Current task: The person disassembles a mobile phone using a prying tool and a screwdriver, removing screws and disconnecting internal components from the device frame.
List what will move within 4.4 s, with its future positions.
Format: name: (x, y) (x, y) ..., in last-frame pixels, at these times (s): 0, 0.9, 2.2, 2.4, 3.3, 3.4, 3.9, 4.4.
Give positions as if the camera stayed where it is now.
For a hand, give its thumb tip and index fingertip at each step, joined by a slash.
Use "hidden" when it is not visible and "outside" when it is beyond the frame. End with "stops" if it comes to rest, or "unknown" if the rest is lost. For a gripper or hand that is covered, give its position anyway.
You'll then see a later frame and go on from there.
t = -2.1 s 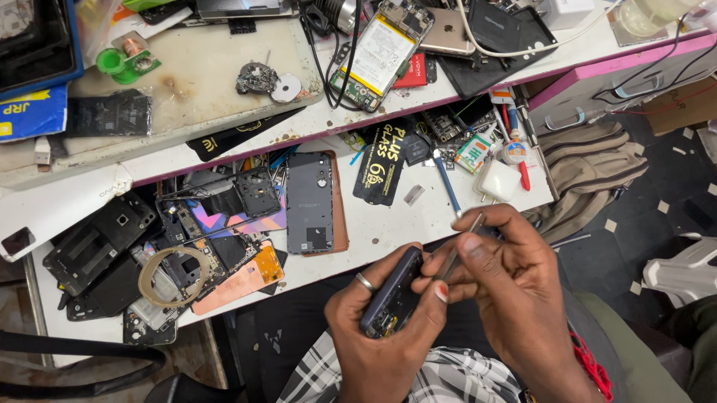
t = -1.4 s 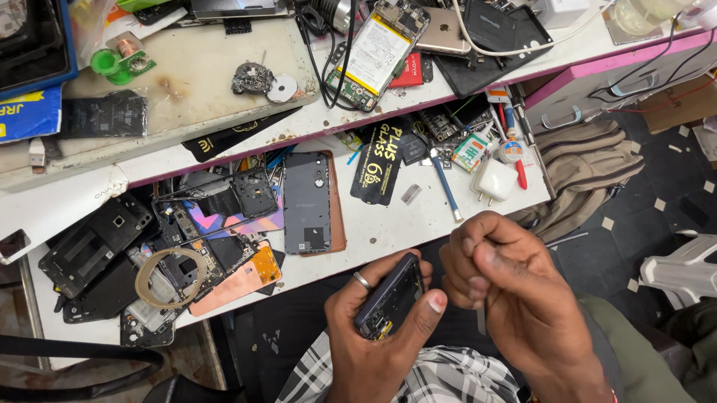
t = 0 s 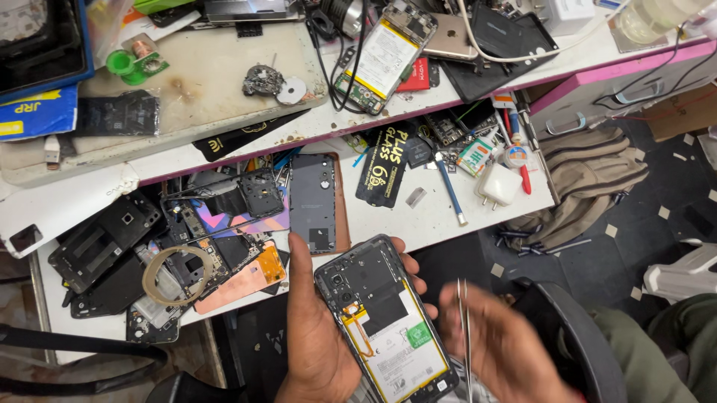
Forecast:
opened black smartphone with exposed battery: (383, 325) (397, 292) (397, 293) (399, 295) (408, 295) (409, 293) (404, 287) (399, 285)
metal tweezers: (465, 334) (392, 257) (388, 264) (389, 264) (400, 259) (404, 260) (416, 274) (397, 267)
left hand: (288, 244)/(396, 248) (309, 248)/(395, 220) (311, 250)/(399, 223) (321, 248)/(404, 228) (330, 252)/(404, 224) (331, 249)/(405, 221) (328, 248)/(402, 220) (319, 246)/(401, 219)
right hand: (473, 295)/(449, 296) (419, 275)/(408, 247) (412, 282)/(404, 256) (412, 282)/(403, 259) (429, 277)/(418, 252) (423, 269)/(426, 254) (409, 282)/(416, 269) (411, 281)/(421, 268)

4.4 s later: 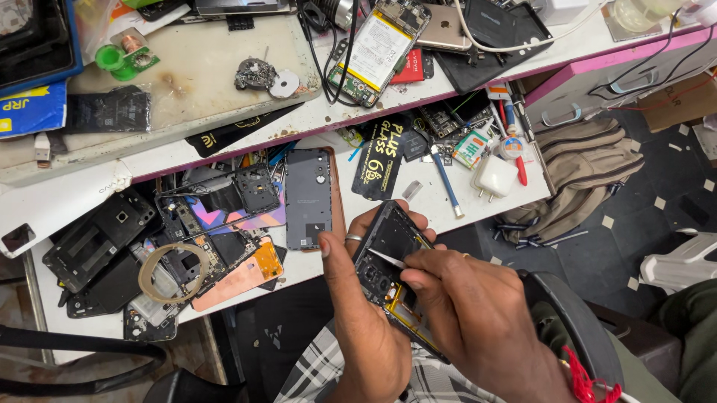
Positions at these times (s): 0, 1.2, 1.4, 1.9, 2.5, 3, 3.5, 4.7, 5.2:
opened black smartphone with exposed battery: (397, 280) (406, 293) (410, 292) (404, 292) stops
metal tweezers: (394, 262) (400, 261) (403, 261) (398, 267) (400, 276) (402, 276) (401, 275) (398, 270) (394, 281)
left hand: (316, 242)/(398, 214) (318, 243)/(405, 219) (320, 245)/(411, 220) (316, 247)/(405, 221) (311, 251)/(401, 220) (311, 252)/(403, 221) (311, 256)/(404, 219) (305, 261)/(400, 220) (305, 260)/(400, 219)
right hand: (409, 275)/(419, 263) (414, 273)/(423, 255) (418, 264)/(426, 249) (418, 278)/(419, 260) (397, 300)/(412, 274) (418, 269)/(422, 261) (413, 278)/(421, 259) (422, 276)/(426, 257) (405, 291)/(412, 267)

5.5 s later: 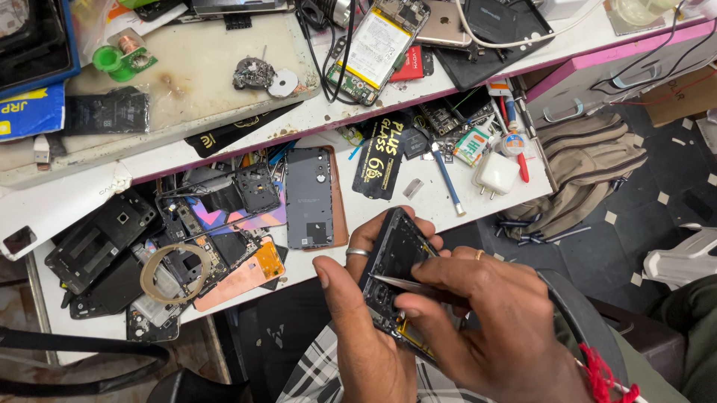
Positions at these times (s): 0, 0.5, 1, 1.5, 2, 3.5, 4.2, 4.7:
opened black smartphone with exposed battery: (403, 287) (401, 285) (401, 284) (396, 280) (406, 305) (409, 318) (406, 314) (408, 312)
metal tweezers: (412, 288) (392, 280) (389, 277) (389, 274) (392, 261) (398, 284) (448, 259) hidden
left hand: (306, 262)/(402, 219) (302, 256)/(399, 216) (301, 256)/(396, 217) (296, 252)/(393, 211) (301, 244)/(408, 223) (302, 248)/(416, 242) (285, 241)/(408, 226) (291, 227)/(415, 225)
right hand: (395, 297)/(426, 268) (408, 293)/(415, 278) (400, 287)/(410, 277) (404, 282)/(412, 271) (418, 281)/(422, 261) (417, 292)/(414, 271) (459, 264)/(454, 243) (536, 251)/(526, 238)

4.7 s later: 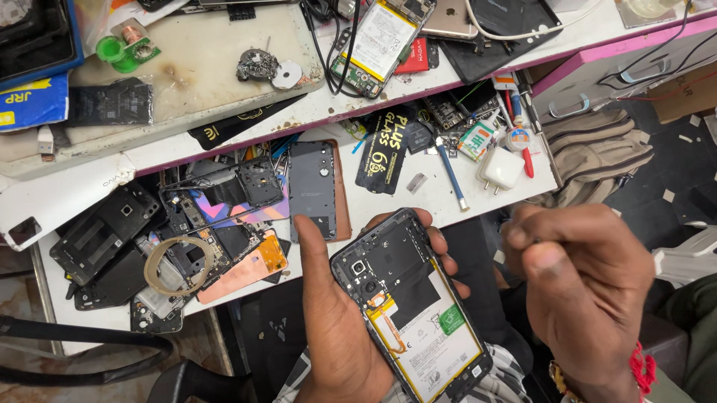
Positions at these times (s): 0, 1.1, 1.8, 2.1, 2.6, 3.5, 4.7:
opened black smartphone with exposed battery: (411, 308) (393, 307) (369, 284) (369, 260) (383, 186) (350, 201) (321, 228)
metal tweezers: hidden hidden hidden (435, 255) (424, 196) (396, 209) (422, 160)
dark blue-grey phone back cover: (313, 190) (313, 190) (313, 190) (313, 190) (308, 185) (289, 180) (287, 156)
left hand: (294, 221)/(420, 220) (310, 229)/(399, 236) (284, 216)/(370, 214) (284, 202)/(341, 197) (322, 217)/(284, 198) (298, 216)/(287, 210) (285, 241)/(285, 224)
right hand: (542, 248)/(532, 235) (468, 231)/(476, 222) (448, 226)/(444, 225) (405, 274)/(398, 275) (401, 202)/(398, 204) (370, 222)/(368, 224) (418, 163)/(426, 150)

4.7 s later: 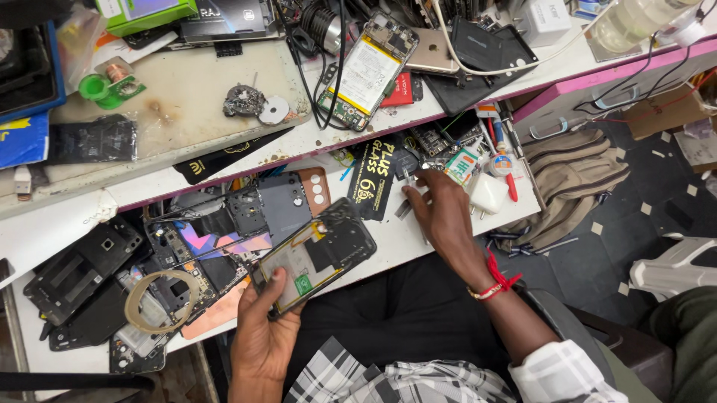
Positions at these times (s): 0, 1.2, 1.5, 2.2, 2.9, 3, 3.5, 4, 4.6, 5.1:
opened black smartphone with exposed battery: (314, 257) (326, 281) (333, 285) (363, 312) (350, 299) (345, 293) (318, 273) (320, 274) (317, 267) (284, 268)
silver screwdriver with red cap: hidden (501, 124) (585, 127) (494, 271) (423, 278) (405, 250) (350, 234) (363, 234) (348, 214) (351, 209)
black Plus Glass 6D card: (374, 179) (374, 179) (374, 179) (374, 179) (374, 179) (374, 179) (374, 179) (374, 179) (374, 179) (357, 181)
left hand: (277, 272)/(277, 254) (327, 314)/(324, 270) (341, 322)/(356, 260) (278, 273)/(380, 236) (280, 258)/(369, 231) (278, 245)/(361, 228) (262, 224)/(334, 217) (270, 224)/(340, 217) (265, 219)/(334, 219) (218, 223)/(298, 225)
right hand: (408, 190)/(416, 177) (505, 134)/(506, 134) (566, 127)/(570, 127) (486, 264)/(532, 240) (403, 283)/(434, 272) (389, 254)/(416, 251) (339, 254)/(354, 224) (348, 250)/(362, 223) (337, 224)/(345, 203) (344, 214)/(354, 195)

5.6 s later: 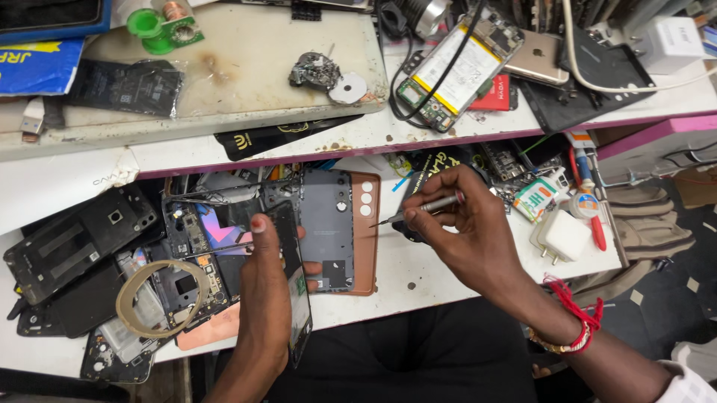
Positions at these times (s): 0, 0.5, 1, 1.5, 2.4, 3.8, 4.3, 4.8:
opened black smartphone with exposed battery: (291, 282) (295, 287) (235, 287) (317, 309) (333, 314) (349, 319) stops
silver screwdriver with red cap: (426, 207) (425, 201) (410, 213) (404, 226) (415, 236) (428, 259) (417, 260) (415, 247)
dark blue-grey phone back cover: (327, 229) (334, 236) (286, 230) stops
black Plus Glass 6D card: (427, 190) (432, 197) (449, 170) (449, 176) (431, 197) stops
left hand: (255, 225)/(303, 239) (261, 211)/(309, 236) (180, 215)/(257, 240) (269, 237)/(338, 243) (280, 237)/(370, 252) (291, 246)/(384, 250) (298, 246)/(381, 251) (297, 247)/(379, 255)
right hand: (411, 213)/(424, 194) (418, 201)/(430, 183) (401, 217)/(410, 197) (392, 232)/(402, 209) (402, 240)/(419, 218) (405, 263)/(426, 241) (395, 266)/(424, 248) (400, 269)/(414, 234)

